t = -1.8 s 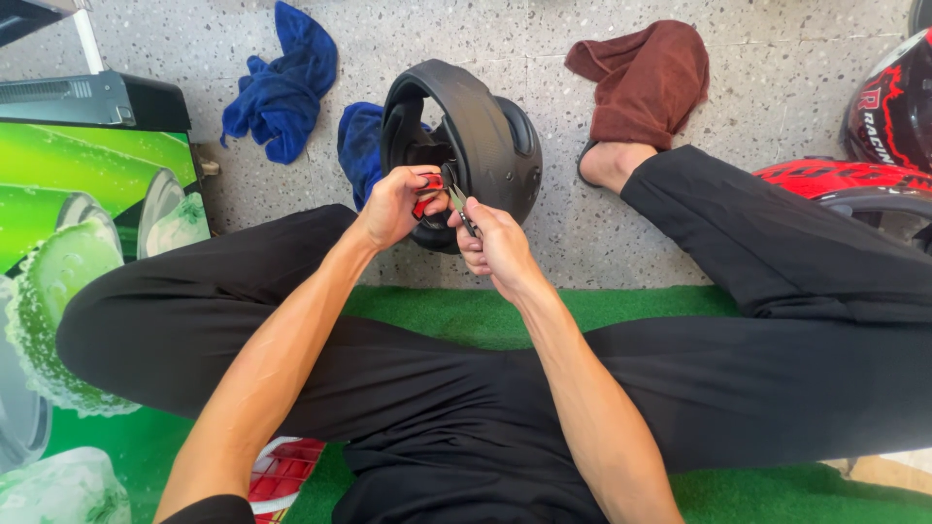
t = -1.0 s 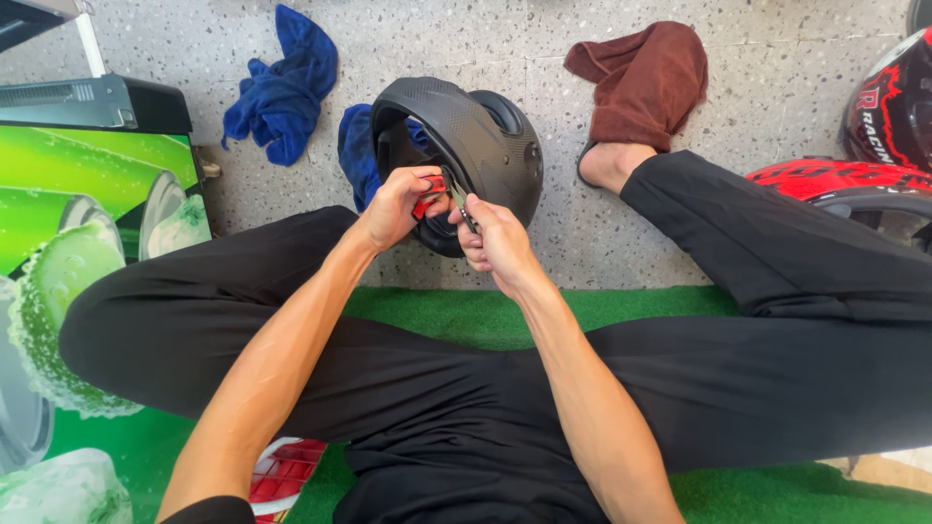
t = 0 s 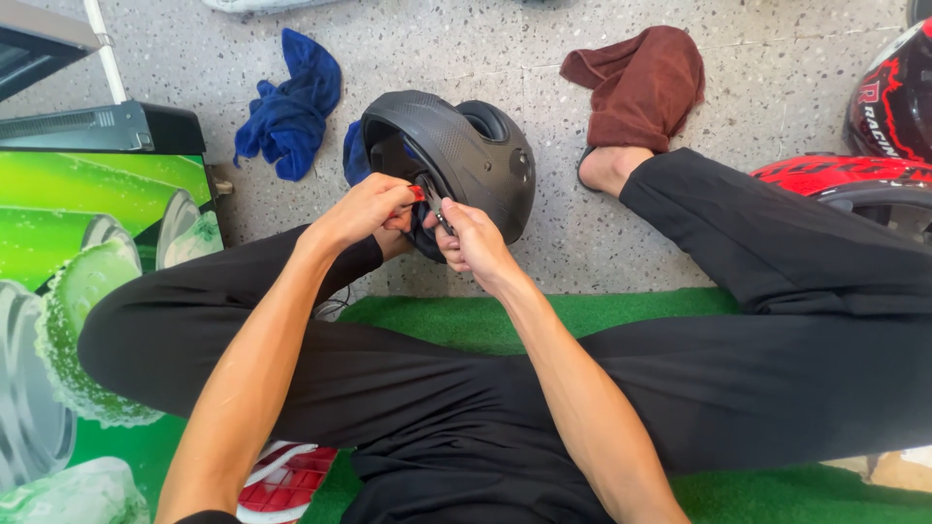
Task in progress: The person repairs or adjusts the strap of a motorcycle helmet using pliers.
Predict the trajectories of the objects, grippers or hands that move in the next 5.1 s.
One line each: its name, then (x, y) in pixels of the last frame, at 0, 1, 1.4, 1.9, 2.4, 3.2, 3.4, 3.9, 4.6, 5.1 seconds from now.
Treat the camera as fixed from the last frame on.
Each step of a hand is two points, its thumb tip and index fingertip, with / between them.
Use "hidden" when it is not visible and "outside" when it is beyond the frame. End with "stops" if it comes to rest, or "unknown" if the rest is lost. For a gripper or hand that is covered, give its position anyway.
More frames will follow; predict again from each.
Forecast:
matte black carbon-pattern helmet: (450, 170) (448, 170) (452, 171) (456, 173) (460, 184) stops
red strap buckle: hidden (383, 227) (389, 226) (396, 225) (409, 222) (406, 223) (405, 222) hidden hidden hidden
left hand: (412, 195)/(395, 217) (406, 208)/(398, 230) (412, 199)/(408, 207) (410, 193)/(417, 200) (415, 189)/(428, 205) stops

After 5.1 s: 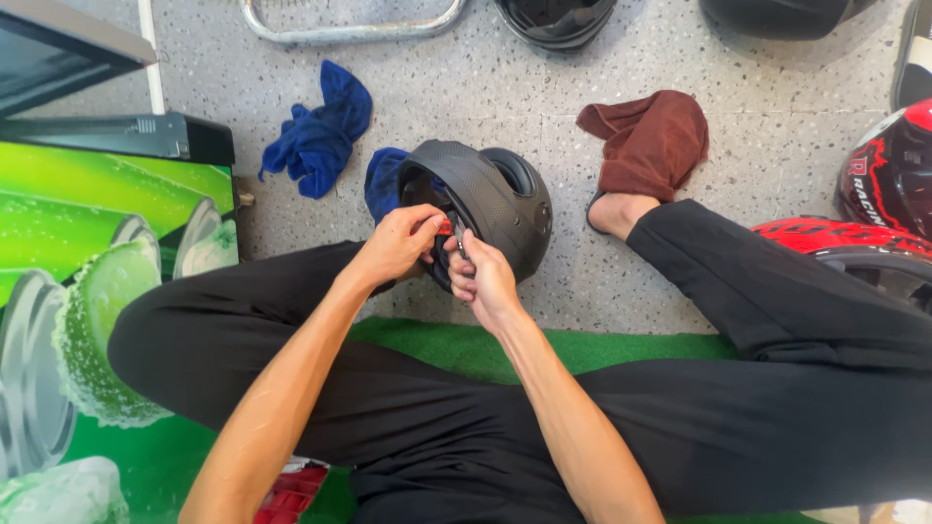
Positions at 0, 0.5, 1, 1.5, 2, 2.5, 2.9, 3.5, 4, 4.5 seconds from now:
small metal pliers: (460, 237) (456, 235) (479, 218) (477, 235) (475, 236) (473, 225) (461, 238) stops
left hand: (441, 220)/(446, 228) (439, 223)/(443, 232) (430, 211)/(438, 226) (434, 212)/(447, 223) (441, 214)/(454, 230) (427, 206)/(439, 225) (423, 207)/(433, 224) (428, 208)/(434, 231) (434, 213)/(441, 236) (437, 213)/(441, 237)
right hand: (469, 236)/(452, 251) (462, 230)/(453, 254) (479, 223)/(458, 245) (453, 232)/(453, 211) (461, 228)/(464, 214) (480, 231)/(468, 240) (469, 230)/(441, 246) (472, 234)/(447, 260) (474, 232)/(450, 251) (470, 230)/(450, 250)

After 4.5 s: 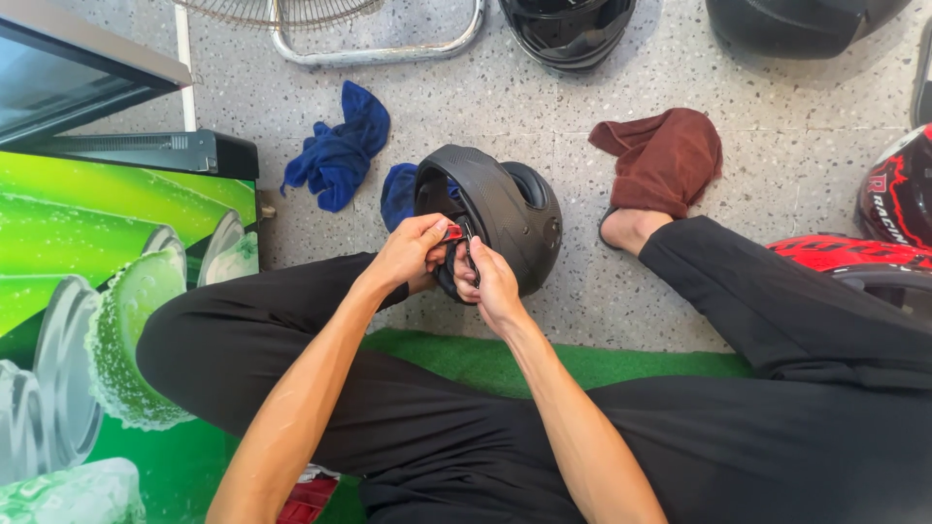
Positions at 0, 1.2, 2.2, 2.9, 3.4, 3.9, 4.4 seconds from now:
matte black carbon-pattern helmet: (489, 220) (481, 219) (511, 217) (489, 222) stops
small metal pliers: (470, 249) (483, 248) (568, 231) (546, 218) (533, 222) (526, 225) (513, 229)
red strap buckle: (453, 231) (452, 236) hidden (523, 307) stops
left hand: (447, 221)/(451, 245) (448, 226)/(458, 239) (491, 324)/(482, 314) (506, 235)/(505, 239) (490, 240)/(497, 219) (491, 248)/(492, 229) (487, 257)/(485, 237)
right hand: (478, 239)/(459, 257) (463, 242)/(465, 224) (552, 219)/(561, 212) (526, 219)/(528, 211) (516, 222)/(517, 219) (503, 233)/(504, 223) (490, 236)/(491, 223)

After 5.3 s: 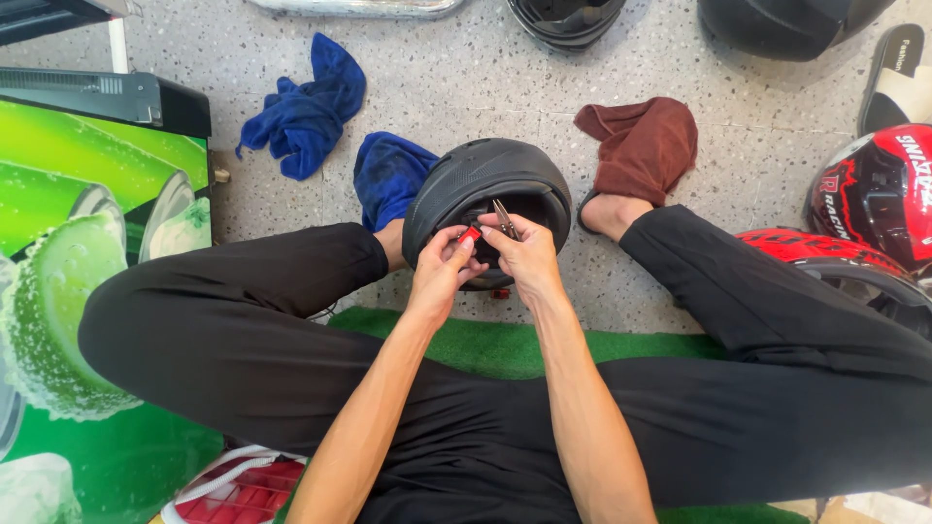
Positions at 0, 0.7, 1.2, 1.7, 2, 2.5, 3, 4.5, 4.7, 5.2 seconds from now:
matte black carbon-pattern helmet: (486, 211) (487, 210) (487, 210) (486, 211) (484, 210) (479, 209) (471, 210) (466, 203) stops
small metal pliers: (505, 221) (492, 226) (487, 230) (492, 223) (501, 216) (510, 206) (501, 210) (551, 216) stops
red strap buckle: (470, 234) (466, 235) (471, 235) (477, 236) (480, 232) (484, 227) (483, 230) (443, 240) (449, 237) (460, 232)
left hand: (469, 242)/(471, 230) (470, 234)/(470, 226) (464, 233)/(471, 225) (469, 231)/(481, 222) (466, 229)/(480, 223) (467, 227)/(475, 219) (469, 235)/(464, 209) (432, 233)/(439, 234) (441, 232)/(443, 226) (454, 228)/(461, 223)
right hand: (486, 230)/(483, 220) (479, 233)/(474, 227) (473, 233)/(472, 228) (481, 224)/(480, 216) (489, 221)/(486, 215) (498, 215)/(496, 206) (498, 221)/(490, 212) (455, 215)/(465, 223) (470, 221)/(467, 228) (477, 218)/(487, 208)

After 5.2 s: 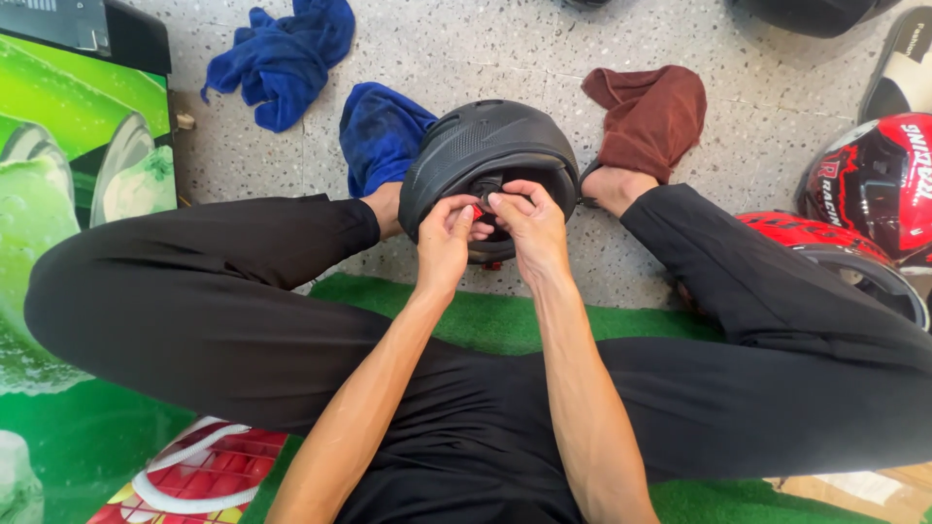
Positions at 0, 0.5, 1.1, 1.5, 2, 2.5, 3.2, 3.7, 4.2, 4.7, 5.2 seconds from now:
left hand: (471, 207)/(478, 201) (474, 207)/(478, 197) (480, 209)/(478, 196) (480, 212)/(478, 193) (475, 215)/(476, 193) (473, 206)/(474, 189) (480, 207)/(478, 186) (484, 198)/(487, 180) (481, 205)/(483, 185) stops
right hand: (497, 198)/(506, 187) (493, 203)/(503, 184) (490, 207)/(491, 194) (490, 206)/(492, 197) (489, 212)/(486, 201) (486, 214)/(488, 199) (486, 201)/(492, 193) (495, 199)/(498, 192) (491, 203)/(494, 192) (497, 193)/(496, 182) (488, 201)/(491, 187)

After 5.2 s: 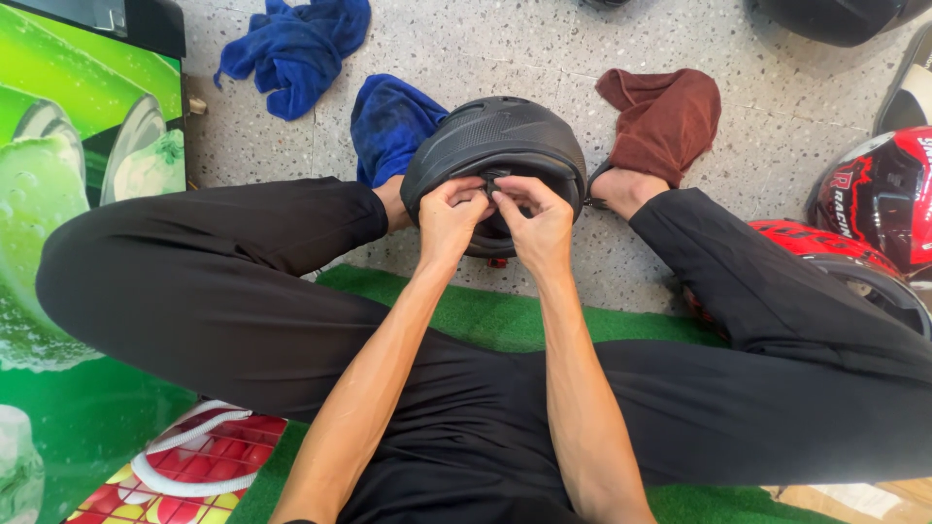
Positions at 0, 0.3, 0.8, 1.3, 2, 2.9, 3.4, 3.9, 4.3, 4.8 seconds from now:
red strap buckle: (489, 194) (488, 192) (490, 196) (489, 195) (487, 197) (485, 185) (533, 201) (549, 193) (559, 195) (538, 198)
left hand: (485, 192)/(484, 180) (486, 190)/(484, 181) (482, 191)/(485, 181) (486, 191)/(483, 181) (481, 191)/(481, 178) (484, 190)/(491, 178) (489, 184)/(488, 182) (503, 168)/(506, 179) (508, 176)/(515, 177) (517, 178)/(523, 180)
right hand: (497, 195)/(500, 181) (497, 197)/(497, 184) (499, 196)/(498, 175) (497, 194)/(500, 177) (492, 196)/(500, 187) (503, 189)/(502, 177) (520, 208)/(533, 190) (536, 196)/(552, 183) (546, 197)/(547, 183) (534, 199)/(540, 188)

